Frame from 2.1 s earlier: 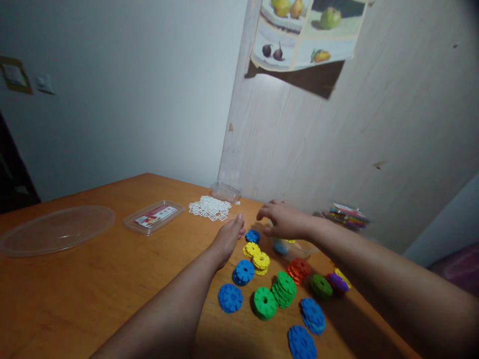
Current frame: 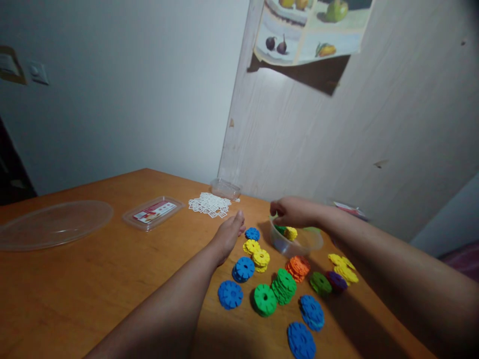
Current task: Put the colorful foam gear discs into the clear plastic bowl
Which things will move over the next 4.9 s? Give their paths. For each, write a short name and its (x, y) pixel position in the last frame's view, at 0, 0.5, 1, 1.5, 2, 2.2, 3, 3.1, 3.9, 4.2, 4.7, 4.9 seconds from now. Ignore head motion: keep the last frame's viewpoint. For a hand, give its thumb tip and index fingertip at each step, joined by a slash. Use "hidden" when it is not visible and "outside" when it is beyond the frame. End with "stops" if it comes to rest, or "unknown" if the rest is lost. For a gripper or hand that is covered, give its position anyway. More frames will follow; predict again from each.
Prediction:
small blue gear disc: (252, 232) (252, 232) (252, 232) (253, 227) (288, 233) (284, 239) hidden hidden hidden hidden hidden hidden
small blue gear disc: hidden hidden hidden (252, 233) (252, 233) (252, 233) (252, 233) (252, 233) (279, 216) (288, 230) hidden hidden
right hand: (276, 225)/(272, 217) (258, 237)/(250, 229) (258, 238)/(249, 230) (261, 232)/(254, 223) (295, 240)/(287, 229) (292, 244)/(283, 237) (261, 240)/(252, 229) (260, 241)/(252, 230) (284, 227)/(277, 218) (294, 242)/(289, 234) (292, 242)/(284, 233) (285, 229)/(279, 222)

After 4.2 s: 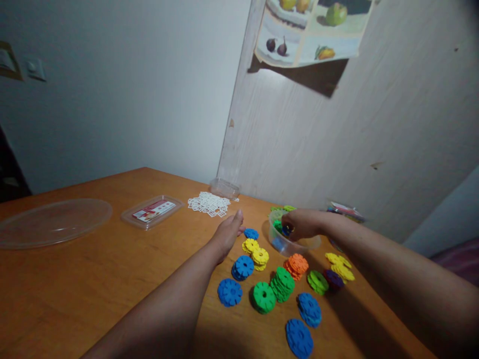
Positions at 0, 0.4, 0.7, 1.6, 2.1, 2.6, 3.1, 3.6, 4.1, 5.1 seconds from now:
small blue gear disc: (251, 232) (251, 232) (251, 232) (251, 233) (276, 216) hidden hidden hidden hidden hidden
right hand: (292, 241)/(287, 234) (290, 241)/(282, 233) (283, 229)/(278, 222) (259, 241)/(252, 233) (281, 226)/(274, 216) unknown

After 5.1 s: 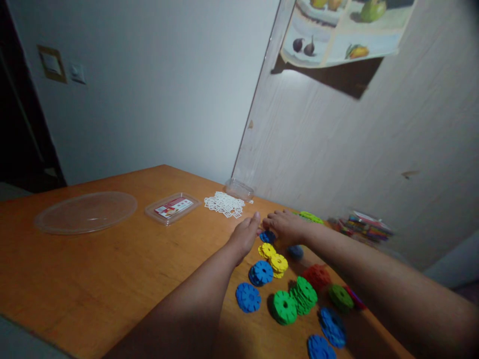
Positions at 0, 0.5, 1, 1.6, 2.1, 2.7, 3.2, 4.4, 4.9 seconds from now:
small blue gear disc: (267, 235) (305, 228) hidden hidden hidden hidden hidden hidden hidden
small blue gear disc: hidden (266, 236) (266, 236) (266, 236) (266, 235) (308, 230) hidden hidden hidden
right hand: (276, 244)/(268, 232) (310, 239)/(304, 227) (308, 241)/(301, 231) (274, 242)/(263, 232) (273, 241)/(265, 233) (314, 242)/(308, 236) (309, 243)/(295, 242) (291, 222)/(286, 219) (274, 244)/(262, 233)

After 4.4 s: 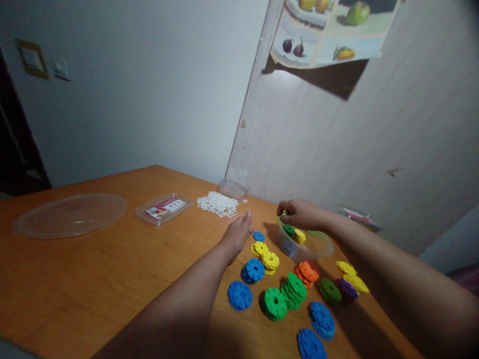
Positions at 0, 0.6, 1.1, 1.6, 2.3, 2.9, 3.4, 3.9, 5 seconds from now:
small blue gear disc: (258, 236) (258, 236) (257, 234) (270, 219) (295, 238) hidden hidden hidden hidden
small blue gear disc: hidden hidden hidden (259, 237) (259, 237) (259, 237) (258, 234) (271, 221) hidden
right hand: (283, 220)/(278, 217) (267, 242)/(255, 232) (265, 242)/(256, 234) (277, 226)/(271, 220) (299, 240)/(296, 237) (266, 239)/(257, 232) (265, 244)/(258, 234) (274, 221)/(275, 221) (301, 242)/(298, 242)

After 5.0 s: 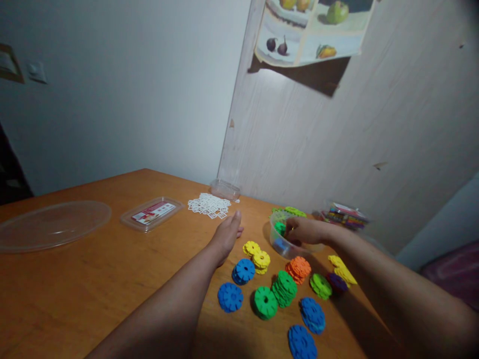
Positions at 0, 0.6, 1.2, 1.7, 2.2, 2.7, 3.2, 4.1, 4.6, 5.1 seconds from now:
left hand: (239, 212)/(243, 219) (242, 213)/(243, 223) (243, 215)/(244, 224) (247, 216)/(246, 226) (243, 216)/(245, 226) (244, 216)/(246, 226) (244, 217)/(245, 226) (244, 217)/(244, 225) (249, 213)/(243, 216) (308, 267)/(316, 257)
right hand: (293, 240)/(289, 240) (335, 237)/(343, 251) (359, 237)/(357, 251) (360, 238)/(358, 251) (328, 254)/(318, 244) (331, 254)/(324, 249) (357, 249)/(358, 253) (376, 247)/(368, 259) (370, 261)/(360, 267) unknown

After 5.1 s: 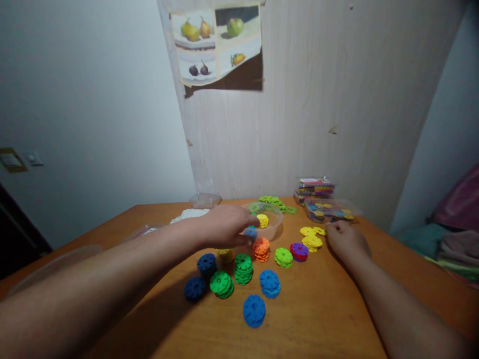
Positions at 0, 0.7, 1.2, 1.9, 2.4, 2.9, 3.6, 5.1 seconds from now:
orange gear disc: (261, 244) (263, 246) (263, 246) (260, 215) (265, 223) (267, 222) (267, 222) hidden
orange gear disc: hidden hidden hidden (261, 246) (261, 246) (261, 246) (262, 249) (266, 230)
left hand: (251, 245)/(259, 236) (254, 252)/(262, 246) (254, 252)/(264, 246) (255, 221)/(264, 212) (260, 233)/(269, 226) (262, 227)/(271, 221) (254, 257)/(263, 247) (263, 232)/(270, 221)

